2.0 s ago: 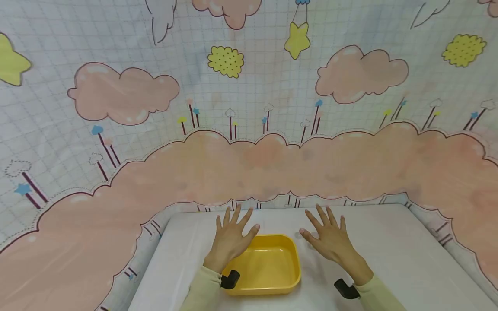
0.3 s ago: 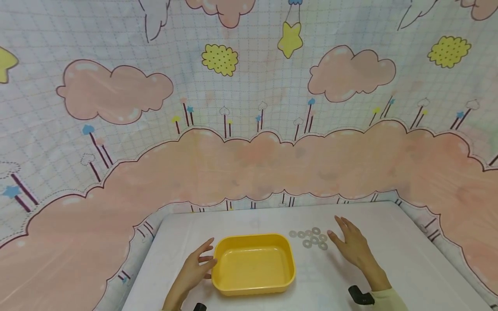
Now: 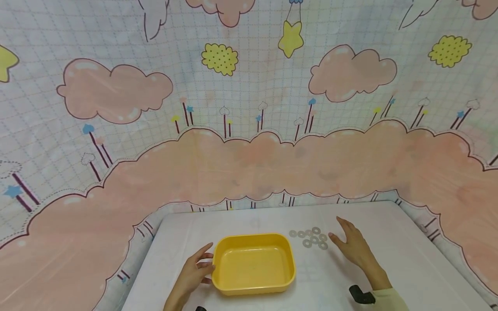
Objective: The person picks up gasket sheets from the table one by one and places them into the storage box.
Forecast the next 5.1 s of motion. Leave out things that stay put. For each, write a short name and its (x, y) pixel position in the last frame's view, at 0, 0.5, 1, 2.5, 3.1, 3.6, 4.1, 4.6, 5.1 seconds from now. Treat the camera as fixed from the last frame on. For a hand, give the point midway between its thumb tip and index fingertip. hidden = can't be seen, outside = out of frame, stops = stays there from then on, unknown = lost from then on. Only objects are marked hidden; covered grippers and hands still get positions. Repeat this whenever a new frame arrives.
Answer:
small silver metal washer: hidden hidden (340, 240) (340, 242) (341, 245) (335, 233) (326, 231) (312, 229) (295, 229)
right hand: (329, 226) (333, 226) (336, 235) (335, 242) (337, 241) (333, 231) (325, 229) (310, 227) (292, 227)

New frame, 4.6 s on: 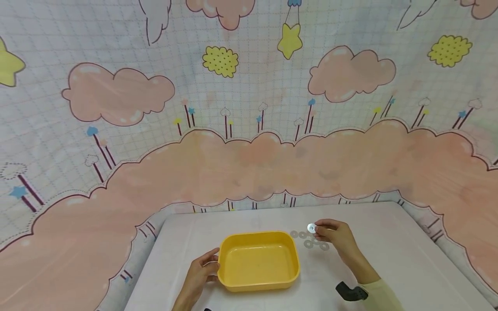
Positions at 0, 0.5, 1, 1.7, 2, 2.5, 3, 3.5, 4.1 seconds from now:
small silver metal washer: (312, 228) (295, 228) (280, 231) (262, 238) (257, 244) (249, 247) (246, 249) (248, 255) (248, 255)
right hand: (310, 226) (293, 226) (278, 229) (260, 236) (254, 241) (246, 245) (243, 246) (244, 246) (255, 240)

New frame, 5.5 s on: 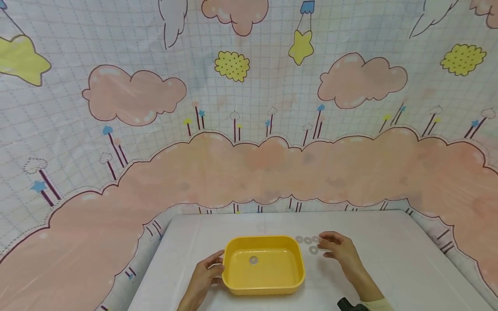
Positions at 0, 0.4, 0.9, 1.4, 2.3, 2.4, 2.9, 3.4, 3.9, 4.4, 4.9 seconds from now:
silver metal washer: (331, 251) (331, 251) (331, 251) (331, 251) (330, 249) (331, 248) (333, 251) (327, 246) (320, 240) (307, 236) (291, 234)
right hand: (314, 237) (322, 238) (328, 242) (327, 249) (325, 248) (326, 248) (330, 248) (325, 243) (317, 239) (305, 234) (289, 232)

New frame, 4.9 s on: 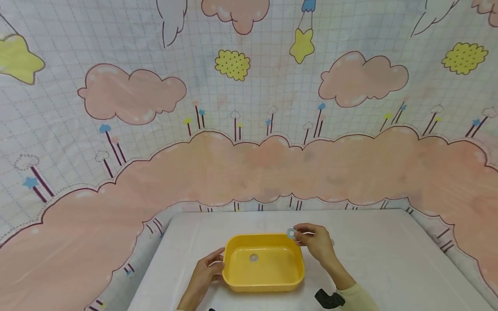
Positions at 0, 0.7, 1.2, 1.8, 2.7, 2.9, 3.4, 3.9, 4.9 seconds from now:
silver metal washer: (291, 233) (269, 241) (259, 246) (250, 251) (246, 259) (246, 258) stops
right hand: (289, 231) (267, 239) (257, 244) (246, 249) (242, 254) (244, 252) (248, 244) (260, 239) (295, 236)

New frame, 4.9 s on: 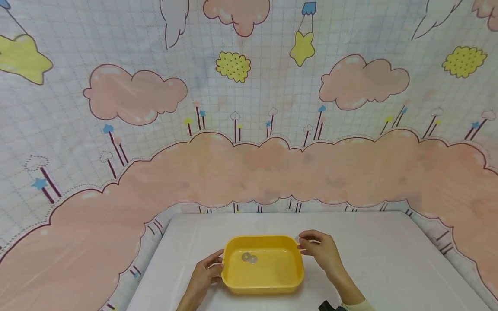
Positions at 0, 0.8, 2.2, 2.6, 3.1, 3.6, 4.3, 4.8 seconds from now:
right hand: (294, 238) (317, 237) (329, 237) (328, 239) (326, 240) (324, 241) (326, 243) (330, 241)

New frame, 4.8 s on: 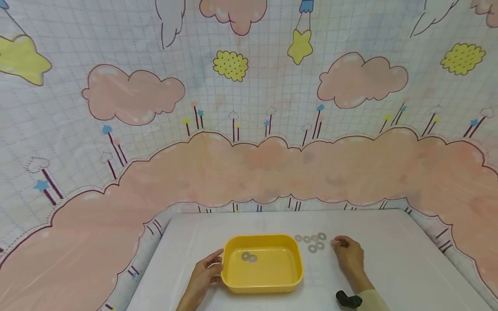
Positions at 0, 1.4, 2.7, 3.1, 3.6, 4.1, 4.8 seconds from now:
silver metal washer: (335, 243) (323, 237) (290, 238) (281, 240) (268, 242) (253, 247) (244, 253)
right hand: (330, 241) (320, 235) (288, 237) (279, 237) (266, 239) (250, 244) (241, 250)

